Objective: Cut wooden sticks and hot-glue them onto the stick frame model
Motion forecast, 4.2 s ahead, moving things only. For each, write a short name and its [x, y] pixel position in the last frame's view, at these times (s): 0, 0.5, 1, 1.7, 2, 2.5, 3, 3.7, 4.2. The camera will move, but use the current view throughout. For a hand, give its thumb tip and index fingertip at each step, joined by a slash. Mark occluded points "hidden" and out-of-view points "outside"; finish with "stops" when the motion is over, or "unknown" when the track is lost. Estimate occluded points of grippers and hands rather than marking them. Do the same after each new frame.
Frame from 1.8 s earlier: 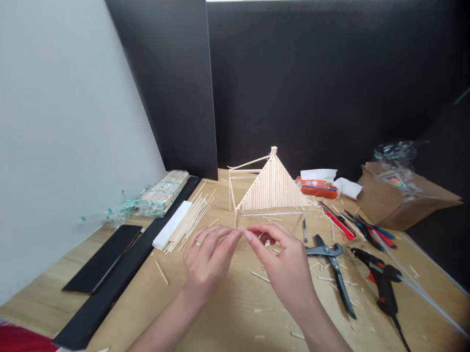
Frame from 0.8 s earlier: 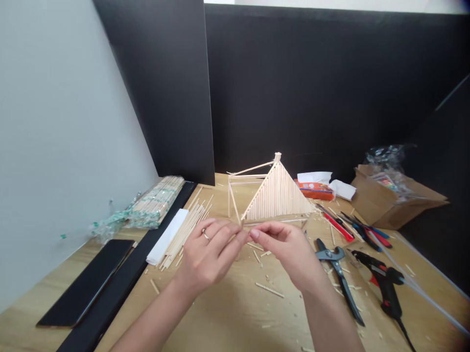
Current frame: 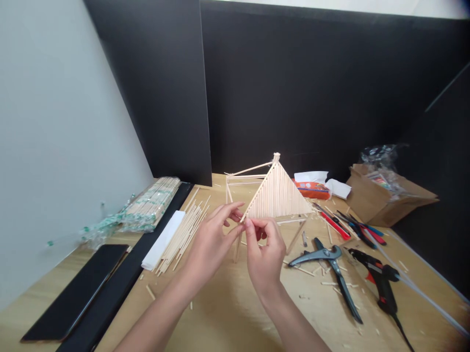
right hand: [250, 224]/[248, 228] [253, 224]/[250, 226] [254, 234]/[246, 223] [259, 234]/[250, 223] [257, 233]/[249, 220] stops

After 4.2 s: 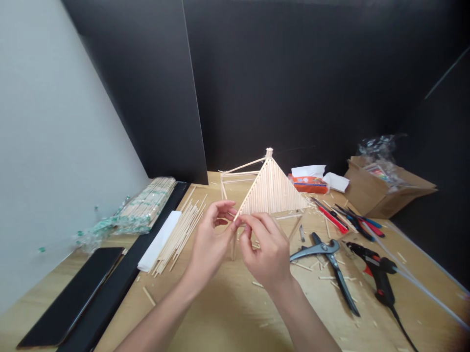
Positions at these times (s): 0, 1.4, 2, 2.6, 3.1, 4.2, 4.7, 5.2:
black hot glue gun: [378, 267] [378, 267] [378, 267] [378, 267] [378, 267] [378, 267] [381, 268] [316, 265]
right hand: [249, 229]/[238, 221] [251, 230]/[241, 225] [253, 230]/[242, 220] [258, 228]/[247, 221] [259, 231]/[245, 224] [381, 310]/[387, 314] [364, 260]/[374, 276] [294, 262]/[286, 261]

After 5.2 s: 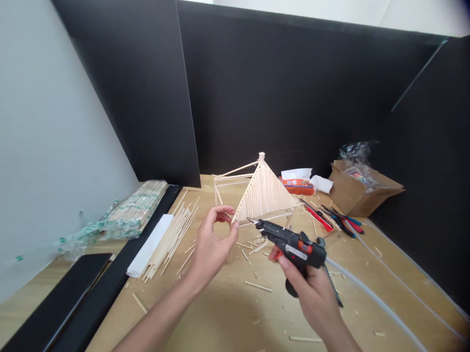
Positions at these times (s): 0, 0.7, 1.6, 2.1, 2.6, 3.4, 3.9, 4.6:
black hot glue gun: [295, 247] [268, 251] [267, 255] [260, 259] [257, 260] [260, 260] [265, 256] [263, 255]
right hand: [283, 257]/[275, 257] [267, 257]/[263, 255] [265, 262]/[266, 275] [259, 267]/[260, 267] [258, 270]/[257, 262] [259, 269]/[259, 266] [262, 265]/[263, 273] [262, 262]/[263, 270]

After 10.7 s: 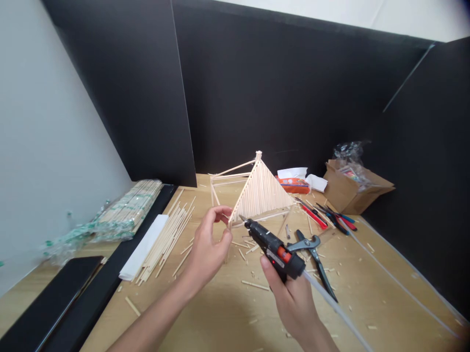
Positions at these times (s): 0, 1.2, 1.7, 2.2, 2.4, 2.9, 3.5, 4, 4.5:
black hot glue gun: [276, 251] [280, 241] [277, 244] [282, 253] [283, 241] [281, 253] [302, 236] [296, 236] [296, 249]
right hand: [263, 260]/[263, 266] [265, 250]/[272, 268] [264, 254]/[270, 271] [269, 262]/[274, 278] [269, 250]/[274, 267] [270, 261]/[273, 277] [288, 245]/[291, 259] [283, 244]/[290, 260] [286, 261]/[288, 273]

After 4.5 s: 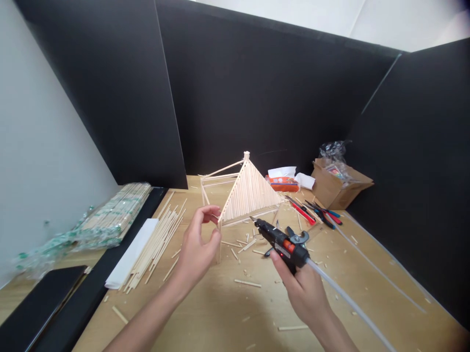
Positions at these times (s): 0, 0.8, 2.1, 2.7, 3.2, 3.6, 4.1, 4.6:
black hot glue gun: [283, 244] [351, 250] [352, 258] stops
left hand: [214, 231]/[218, 213] [201, 222]/[199, 223] [201, 224]/[201, 225] [204, 226]/[201, 222] [203, 225]/[203, 223] [203, 225]/[204, 221] [226, 241]/[229, 244] [201, 226]/[192, 220]
right hand: [275, 257]/[277, 268] [344, 251]/[343, 251] [269, 225]/[271, 229] [269, 225]/[271, 232] [270, 225]/[273, 225] [248, 233]/[248, 231] [221, 235]/[222, 237] [250, 244]/[249, 251]

